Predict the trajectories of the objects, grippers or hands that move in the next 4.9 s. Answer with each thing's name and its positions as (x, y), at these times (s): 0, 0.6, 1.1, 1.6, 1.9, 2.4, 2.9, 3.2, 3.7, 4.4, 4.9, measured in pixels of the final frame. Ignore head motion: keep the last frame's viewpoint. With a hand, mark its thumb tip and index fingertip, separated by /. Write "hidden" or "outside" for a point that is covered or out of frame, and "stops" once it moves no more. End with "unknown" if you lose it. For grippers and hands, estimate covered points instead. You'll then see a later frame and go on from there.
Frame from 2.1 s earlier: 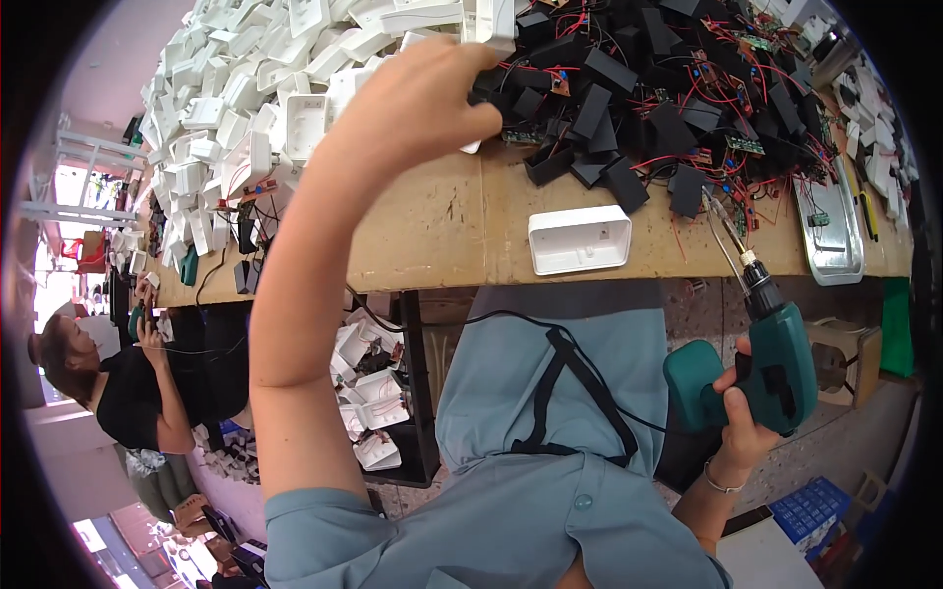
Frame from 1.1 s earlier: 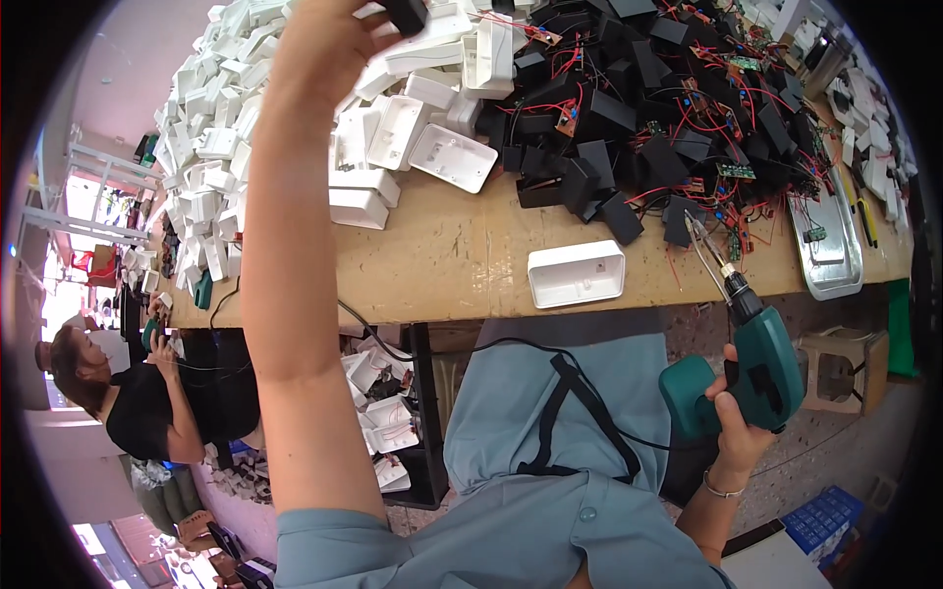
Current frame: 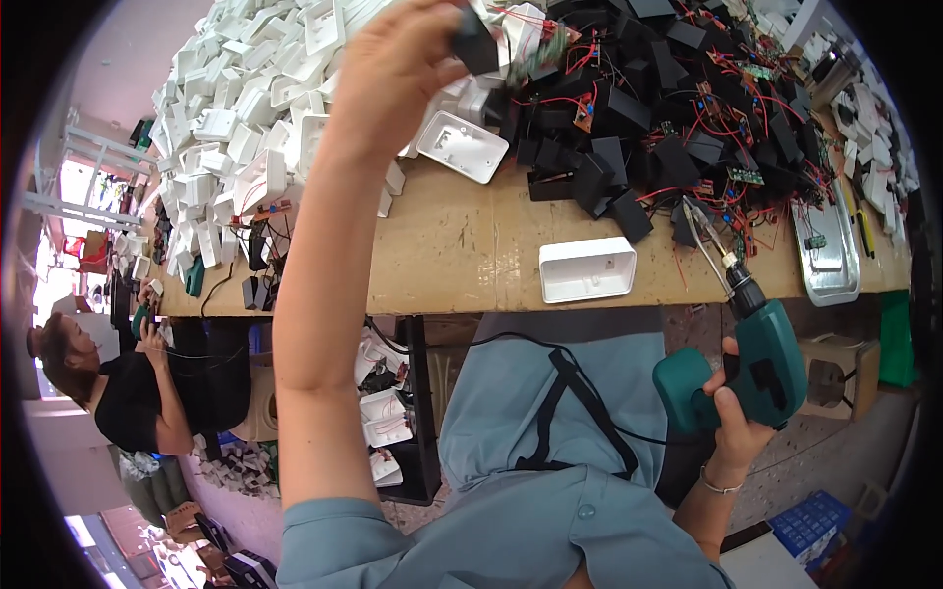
green soldering gun: (763, 365) (766, 366) (770, 374) (768, 383) (763, 383) (748, 312) (619, 238) (631, 236) (639, 241) (623, 250) (680, 230)
brown circuit board with black box and red wires: (474, 41) (435, 206) (490, 258) (494, 262) (502, 262) (425, 216) (457, 240) (460, 270) (458, 265) (475, 204) (436, 209)
green circuit board with black box and red wires: (539, 62) (537, 166) (510, 199) (510, 199) (510, 199) (448, 203) (487, 213) (467, 183) (454, 175) (511, 223) (556, 208)
left hand: (433, 13)/(456, 0) (422, 179)/(441, 163) (469, 259)/(484, 244) (481, 264)/(496, 248) (469, 241)/(479, 226) (414, 178)/(422, 175) (428, 196)/(439, 198) (453, 226)/(462, 221) (450, 218)/(469, 225) (474, 200)/(462, 200) (427, 206)/(423, 196)
right hand: (722, 386)/(759, 332) (724, 388)/(761, 334) (729, 397)/(766, 339) (723, 406)/(764, 344) (715, 408)/(756, 342) (710, 375)/(710, 256) (621, 308)/(572, 191) (622, 305)/(566, 185) (628, 331)/(584, 178) (631, 338)/(587, 198) (699, 291)/(643, 161)

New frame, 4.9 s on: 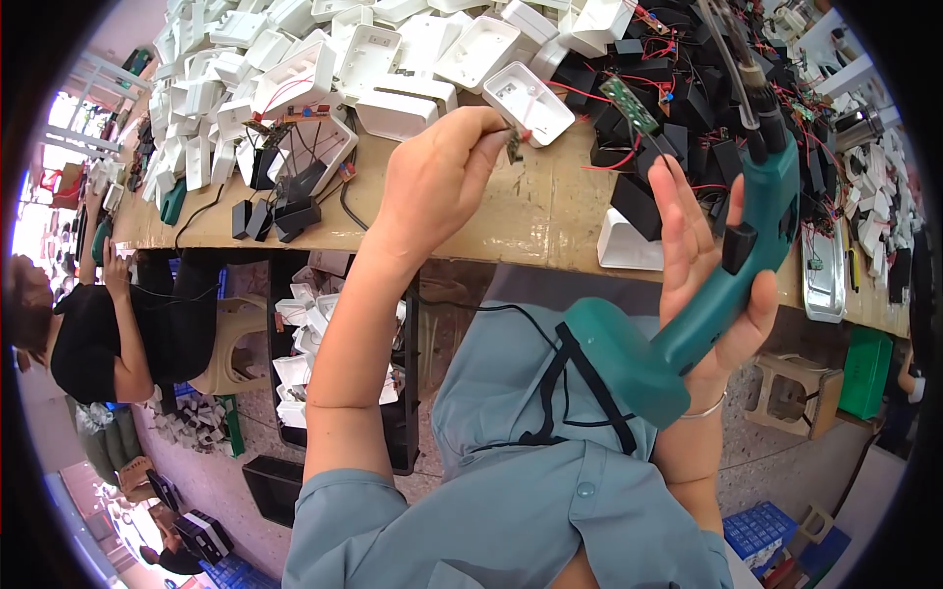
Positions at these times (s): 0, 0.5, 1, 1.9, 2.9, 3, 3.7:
green soldering gun: (763, 221) (700, 215) (694, 268) (728, 295) (761, 416) (757, 417) (724, 399)
brown circuit board with black box and red wires: (513, 147) (511, 202) (547, 250) (511, 209) (657, 288) (651, 278) hidden
green circuit board with black box and red wires: (634, 177) (580, 168) stops
left hand: (504, 141)/(501, 131) (515, 186)/(539, 176) (558, 270)/(550, 240) (600, 264)/(611, 255) (635, 295)/(640, 285) (631, 285)/(635, 276) (637, 225)/(638, 219)
right hand: (779, 271)/(735, 157) (709, 270)/(661, 166) (680, 323)/(635, 237) (710, 323)/(705, 252) (724, 440)/(750, 388) (719, 441)/(744, 389) (673, 427)/(702, 377)

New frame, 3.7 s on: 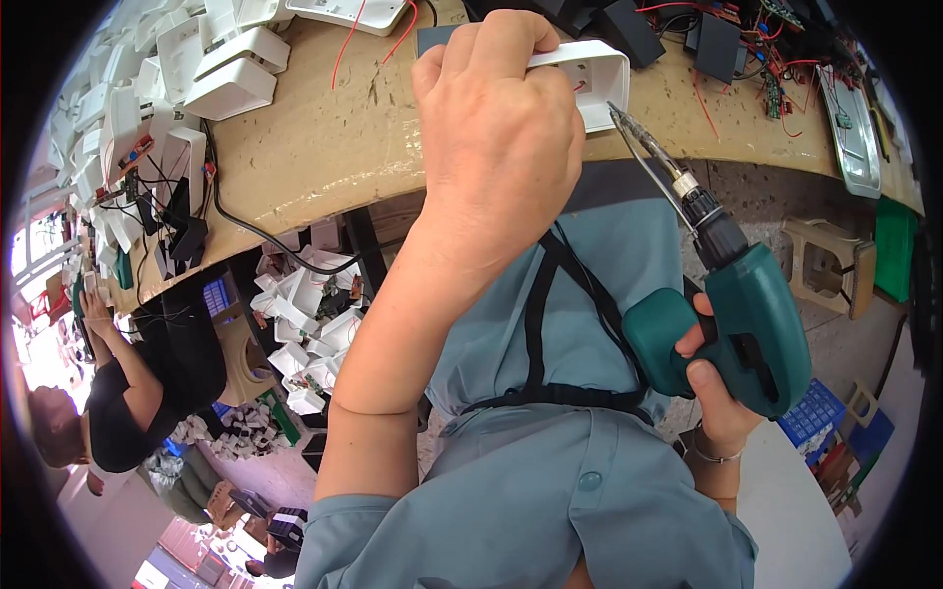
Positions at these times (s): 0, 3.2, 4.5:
green soldering gun: (757, 327) (749, 294) (798, 212)
white plastic case: (578, 85) (573, 82) (554, 74)
left hand: (565, 84)/(563, 74) (558, 63)/(553, 56) (599, 140)/(602, 94)
right hand: (688, 371)/(722, 292) (680, 341)/(719, 262) (768, 276)/(759, 168)

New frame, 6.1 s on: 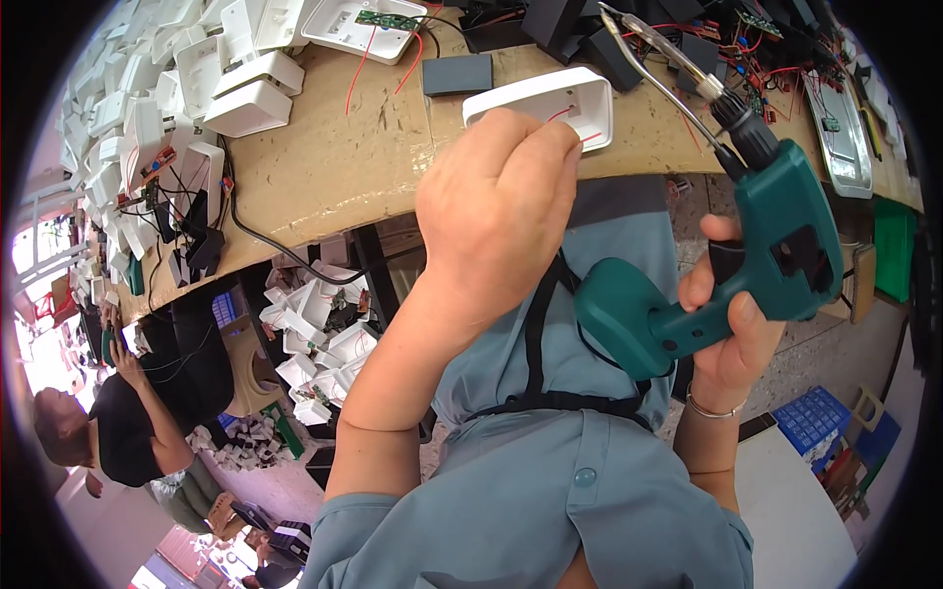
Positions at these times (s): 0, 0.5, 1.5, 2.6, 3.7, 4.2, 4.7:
green soldering gun: (785, 239) (773, 323) (748, 281) (739, 296) (722, 308) (699, 312) (720, 319)
white plastic case: (539, 107) (562, 109) stops
brown circuit board with black box and red wires: (578, 138) (565, 108) hidden hidden hidden hidden hidden
left hand: (560, 154)/(563, 143) (534, 121)/(537, 117) (540, 110)/(543, 109) (545, 111)/(551, 108) (548, 115)/(553, 105) unknown
right hand: (745, 299)/(753, 198) (721, 370)/(750, 285) (689, 328)/(712, 255) (687, 329)/(730, 259) (689, 320)/(719, 265) (674, 329)/(713, 261) (689, 334)/(717, 278)

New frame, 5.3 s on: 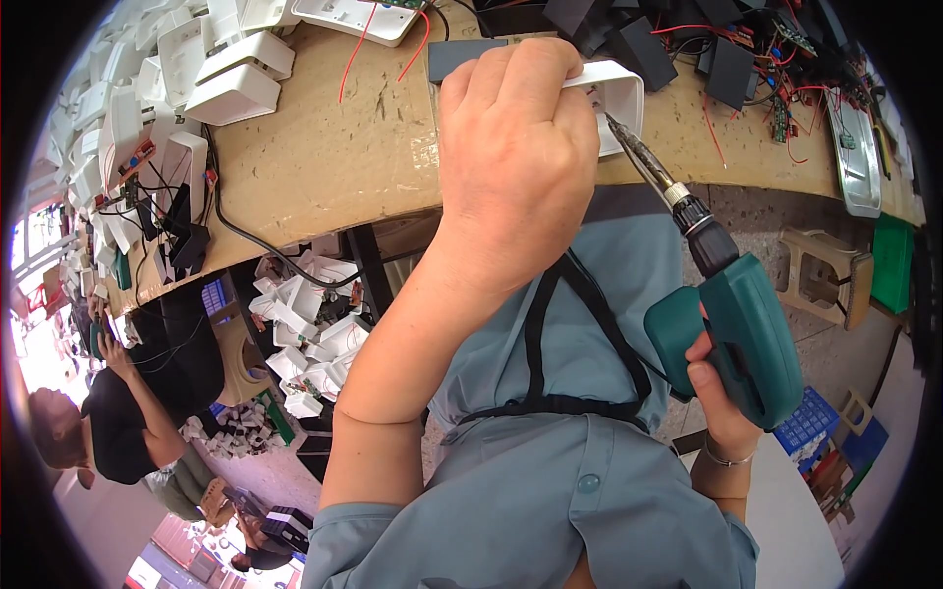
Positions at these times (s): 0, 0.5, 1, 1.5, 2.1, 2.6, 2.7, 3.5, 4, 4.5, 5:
green soldering gun: (748, 336) (751, 324) (752, 319) (748, 312) (753, 317) (768, 340) (781, 350) (823, 330) (812, 311) (813, 309) (812, 299)
white plastic case: (591, 105) (594, 106) (596, 105) (594, 102) (596, 103) (597, 102) (599, 101) (251, 322) hidden hidden hidden
white cases with wired circuit boards and black boxes: (122, 143) (122, 143) (122, 143) (122, 143) (122, 143) (122, 143) (122, 143) (122, 143) (122, 143) (141, 134) (97, 249)
left hand: (562, 111)/(571, 99) (569, 111)/(573, 100) (570, 113)/(568, 104) (568, 115)/(565, 108) (567, 131)/(561, 127) (567, 125)/(563, 124) (573, 121)/(568, 115) (256, 332)/(235, 309) (176, 294)/(143, 288) (177, 155)/(112, 152) (111, 222)/(100, 253)
right hand: (690, 359)/(723, 303) (692, 352)/(707, 315) (692, 358)/(727, 293) (690, 345)/(710, 301) (694, 356)/(732, 292) (696, 380)/(736, 304) (708, 383)/(748, 304) (772, 365)/(811, 291) (755, 350)/(797, 267) (758, 344)/(796, 269) (755, 335)/(796, 255)

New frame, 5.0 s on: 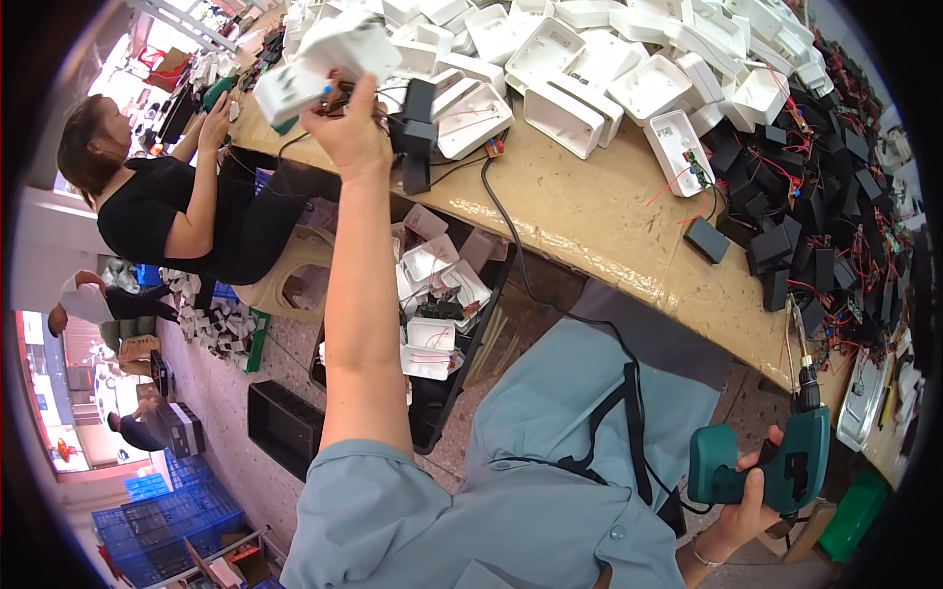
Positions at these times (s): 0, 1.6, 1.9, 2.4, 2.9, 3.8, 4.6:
green soldering gun: (796, 459) (800, 438) (797, 450) (794, 451) (796, 447) (795, 452) (794, 457)
white cases with wired circuit boards and black boxes: (470, 116) (470, 116) (468, 116) (459, 116) (280, 209) hidden hidden
left hand: (373, 75)/(326, 81) (361, 144)/(348, 131) (460, 126)/(441, 64) (439, 118)/(418, 73) (264, 209)/(274, 184) (454, 242)/(425, 225) (558, 108)/(559, 94)

